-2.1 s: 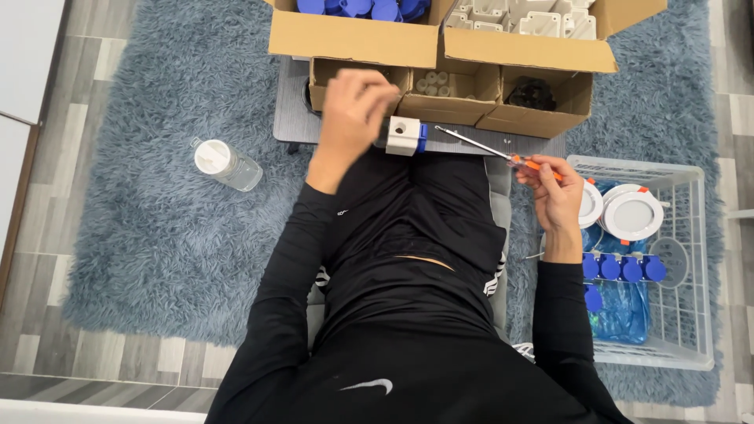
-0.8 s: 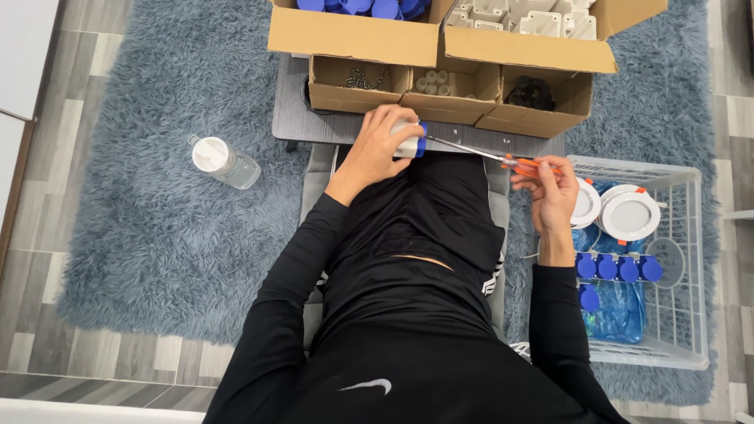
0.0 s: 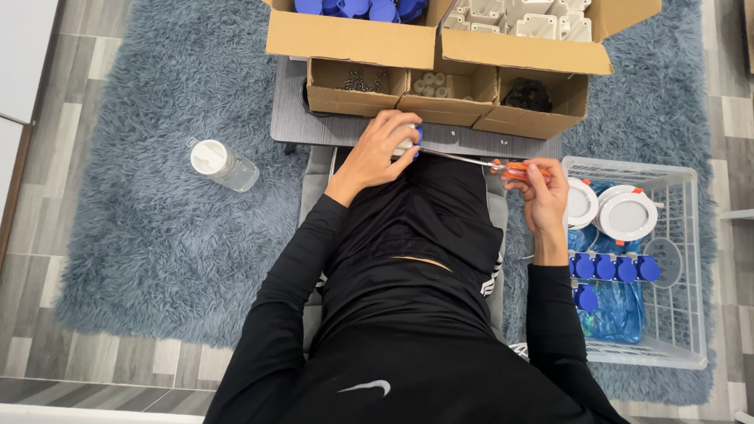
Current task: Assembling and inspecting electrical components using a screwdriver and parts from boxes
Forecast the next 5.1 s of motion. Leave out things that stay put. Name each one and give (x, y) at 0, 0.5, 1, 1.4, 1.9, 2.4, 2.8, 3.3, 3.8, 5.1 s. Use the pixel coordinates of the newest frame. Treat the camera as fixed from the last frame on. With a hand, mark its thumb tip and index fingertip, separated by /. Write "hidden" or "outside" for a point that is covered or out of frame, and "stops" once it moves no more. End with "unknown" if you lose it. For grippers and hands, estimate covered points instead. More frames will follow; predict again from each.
right hand: (536, 166)/(531, 160) (537, 167)/(532, 161) (526, 163)/(519, 161) (516, 172)/(511, 162) (517, 173)/(521, 162) (518, 167)/(519, 161) (519, 165)/(511, 163) (523, 158)/(510, 162) (520, 161)/(510, 161) (509, 176)/(516, 160)

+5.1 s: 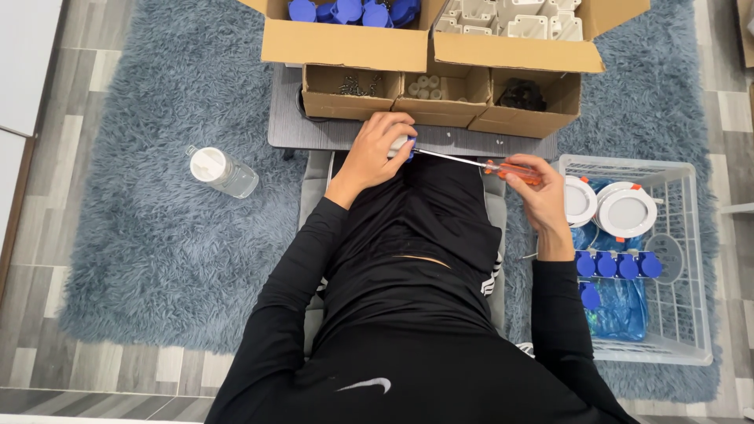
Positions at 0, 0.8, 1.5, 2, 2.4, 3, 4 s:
left hand: (413, 143)/(415, 135) (410, 151)/(414, 137) (409, 152)/(414, 137) (408, 153)/(413, 136) (408, 153)/(414, 136) (411, 150)/(413, 135) (408, 161)/(407, 125)
right hand: (505, 176)/(512, 160) (516, 167)/(516, 157) (513, 169)/(511, 161) (510, 171)/(510, 162) (512, 171)/(513, 160) (523, 171)/(520, 165) (522, 169)/(519, 156)

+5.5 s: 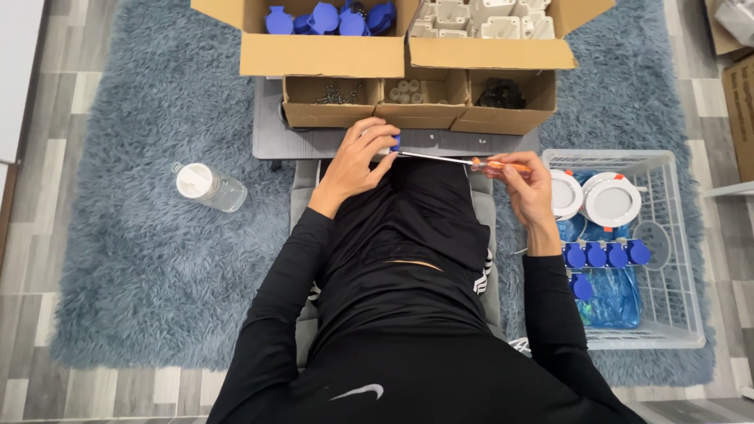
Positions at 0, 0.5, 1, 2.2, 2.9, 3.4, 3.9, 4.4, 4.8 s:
right hand: (508, 165)/(506, 156) (506, 162)/(498, 156) (508, 161)/(500, 155) (490, 171)/(492, 159) (495, 162)/(487, 158) (493, 163)/(487, 158) (494, 163)/(487, 159) (498, 161)/(487, 162) (498, 170)/(495, 165)

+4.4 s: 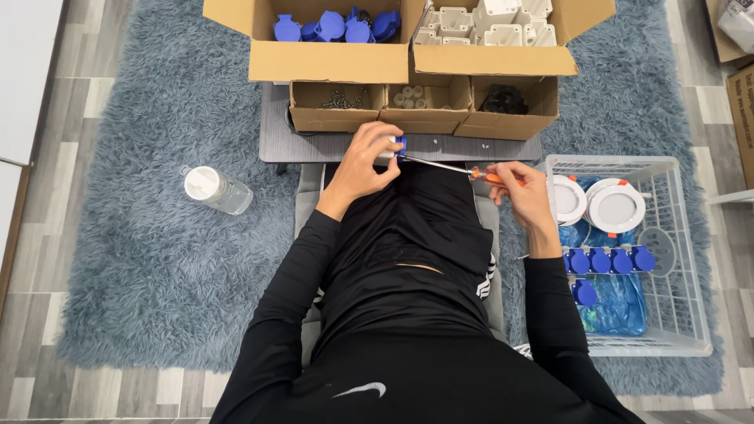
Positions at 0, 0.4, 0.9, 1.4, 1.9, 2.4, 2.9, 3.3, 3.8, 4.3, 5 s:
orange-handled screwdriver: (468, 172) (470, 171) (472, 169) (472, 169) (475, 168) (475, 164) (475, 155) (468, 153) (471, 158) (473, 163) (471, 166)
left hand: (395, 158)/(401, 149) (397, 157)/(400, 149) (400, 155)/(400, 144) (397, 155)/(404, 149) (401, 153)/(405, 150) (385, 127)/(388, 125) (381, 136)/(378, 126) (395, 158)/(392, 121) (395, 168)/(403, 143) (404, 162)/(400, 154) (402, 160)/(401, 150)
right hand: (502, 164)/(491, 166) (502, 173)/(499, 168) (501, 177)/(501, 169) (497, 178)/(500, 169) (502, 178)/(505, 169) (505, 177)/(507, 168) (503, 172)/(505, 160) (514, 161)/(510, 151) (521, 163)/(516, 156) (519, 164)/(515, 158) (514, 163)/(509, 158)

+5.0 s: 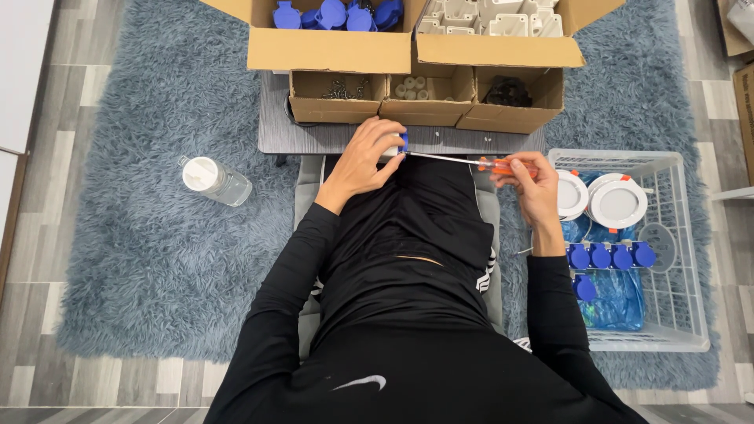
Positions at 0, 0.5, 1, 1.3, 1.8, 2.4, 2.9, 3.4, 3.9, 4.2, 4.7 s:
right hand: (517, 160)/(512, 155) (510, 169)/(503, 160) (501, 172)/(500, 157) (501, 167)/(498, 159) (501, 163)/(494, 160) (499, 166)/(494, 160) (501, 165)/(493, 161) (497, 173)/(499, 159) (497, 172)/(498, 161) (499, 169)/(495, 164) (500, 176)/(502, 168)

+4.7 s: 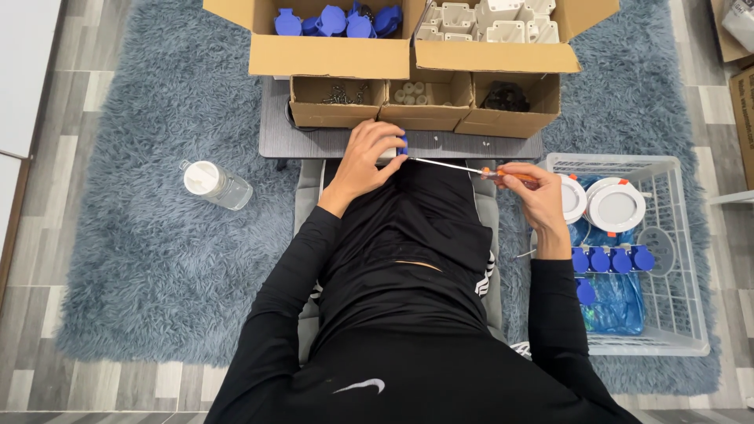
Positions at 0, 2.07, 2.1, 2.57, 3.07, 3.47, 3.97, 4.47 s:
orange-handled screwdriver: (476, 171) (425, 211) stops
white socket housing: (388, 148) (396, 158) (397, 157) stops
blue socket cover: (403, 146) (409, 160) (409, 159) (405, 146) (415, 155) (422, 161) (416, 154) (399, 136)
thin black gasket: hidden hidden hidden hidden hidden (437, 156) (481, 135) (515, 98)
left hand: (406, 155)/(405, 145) (402, 176)/(416, 146) (403, 177)/(417, 145) (404, 164)/(417, 138) (426, 174)/(417, 151) (433, 182)/(427, 158) (429, 174)/(411, 153) (414, 153)/(391, 122)

